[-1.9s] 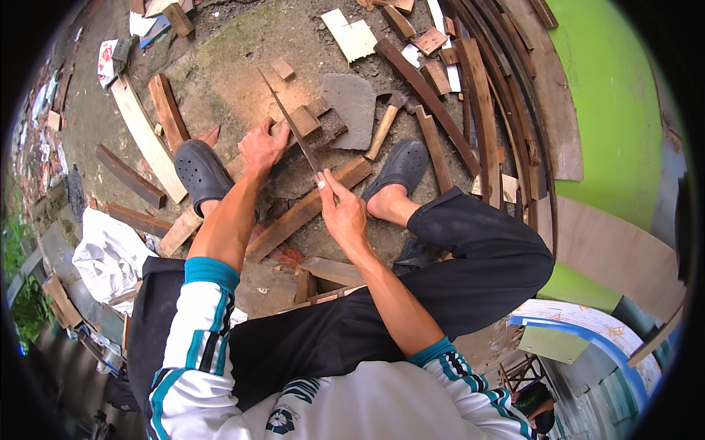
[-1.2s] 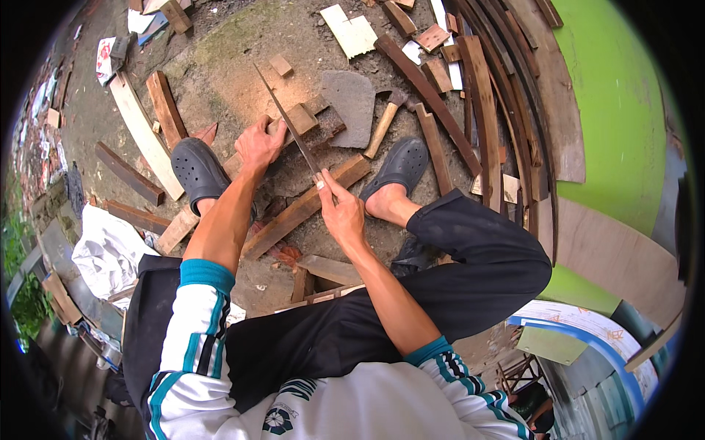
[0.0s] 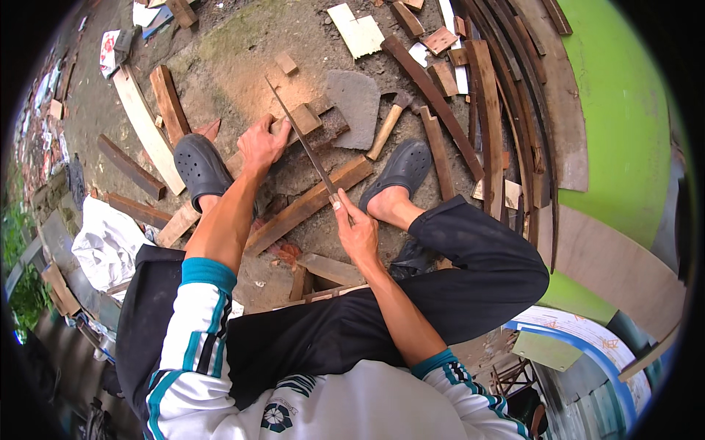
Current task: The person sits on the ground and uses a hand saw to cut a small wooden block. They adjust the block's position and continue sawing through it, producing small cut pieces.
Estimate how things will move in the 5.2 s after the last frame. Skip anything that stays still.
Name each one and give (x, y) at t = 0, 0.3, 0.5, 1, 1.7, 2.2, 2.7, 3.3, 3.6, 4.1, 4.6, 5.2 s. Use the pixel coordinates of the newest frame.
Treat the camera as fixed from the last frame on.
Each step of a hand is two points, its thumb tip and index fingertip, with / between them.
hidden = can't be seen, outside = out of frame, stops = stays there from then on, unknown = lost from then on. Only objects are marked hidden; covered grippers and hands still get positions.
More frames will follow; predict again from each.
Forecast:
hand saw with wooden handle: (313, 158) (306, 147) (305, 142) (308, 142) (311, 146) (300, 133) (438, 188) (388, 176) (368, 184) (328, 197) (326, 204) (323, 212)
light brown wooden plank: (236, 165) (237, 165) (238, 163) (239, 160) (241, 160) (240, 160) (247, 156) (245, 157) (247, 156) (243, 159) stops
left hand: (287, 120)/(273, 124) (288, 120)/(273, 123) (291, 118)/(276, 120) (293, 117)/(278, 116) (296, 115)/(280, 119) (292, 114)/(279, 119) (317, 110)/(280, 93) (325, 121)/(279, 94) (325, 169)/(326, 140) (292, 119)/(282, 108) (295, 109)/(284, 120) (291, 110)/(280, 117)
right hand: (337, 205)/(339, 194) (328, 190)/(332, 176) (326, 183)/(331, 172) (329, 183)/(336, 170) (330, 184)/(335, 172) (319, 170)/(327, 160) (444, 245)/(450, 219) (407, 245)/(420, 208) (393, 248)/(408, 216) (355, 254)/(361, 223) (353, 273)/(360, 242) (345, 287)/(352, 251)

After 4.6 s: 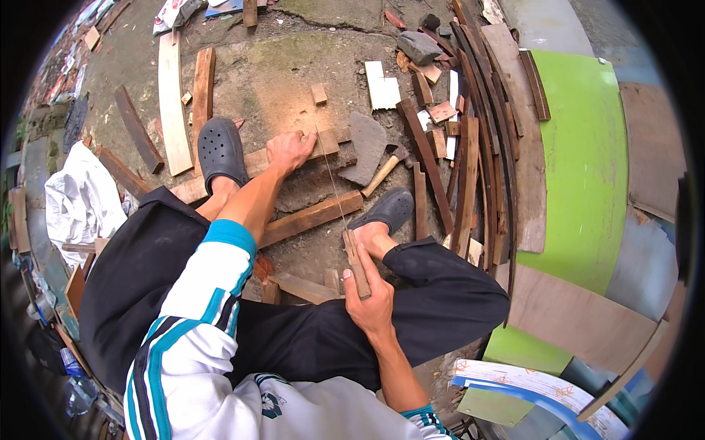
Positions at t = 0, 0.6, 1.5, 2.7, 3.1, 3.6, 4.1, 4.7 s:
hand saw with wooden handle: (339, 207) (339, 210) (326, 164) (325, 161) (321, 140) (323, 140) (322, 144) (325, 172)
left hand: (316, 133)/(300, 141) (312, 133)/(296, 138) (310, 135)/(295, 137) (304, 168)/(297, 139) stops
right hand: (349, 272)/(361, 244) (342, 280)/(357, 247) (324, 220)/(338, 190) (330, 206)/(337, 179) (327, 174)/(331, 153) (328, 181)/(332, 163) (329, 181)/(333, 161) (340, 239)/(343, 216)

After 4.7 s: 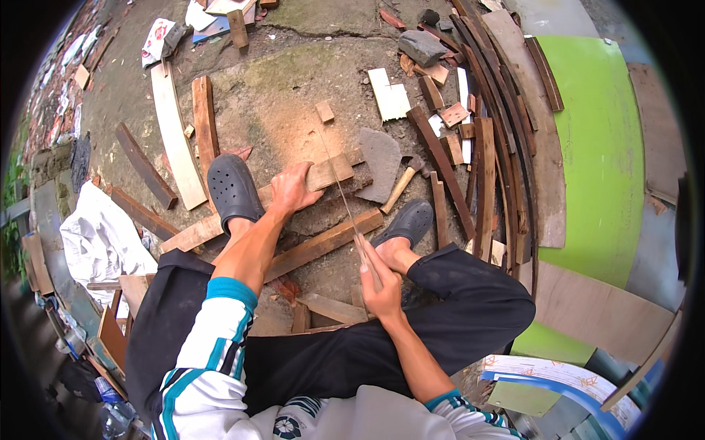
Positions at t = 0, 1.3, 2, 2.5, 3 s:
hand saw with wooden handle: (345, 202) (332, 154) (363, 232) (367, 237) (362, 232)
right hand: (365, 270)/(366, 246) (352, 202)/(355, 180) (384, 293)/(385, 270) (387, 304)/(387, 281) (386, 296)/(388, 273)

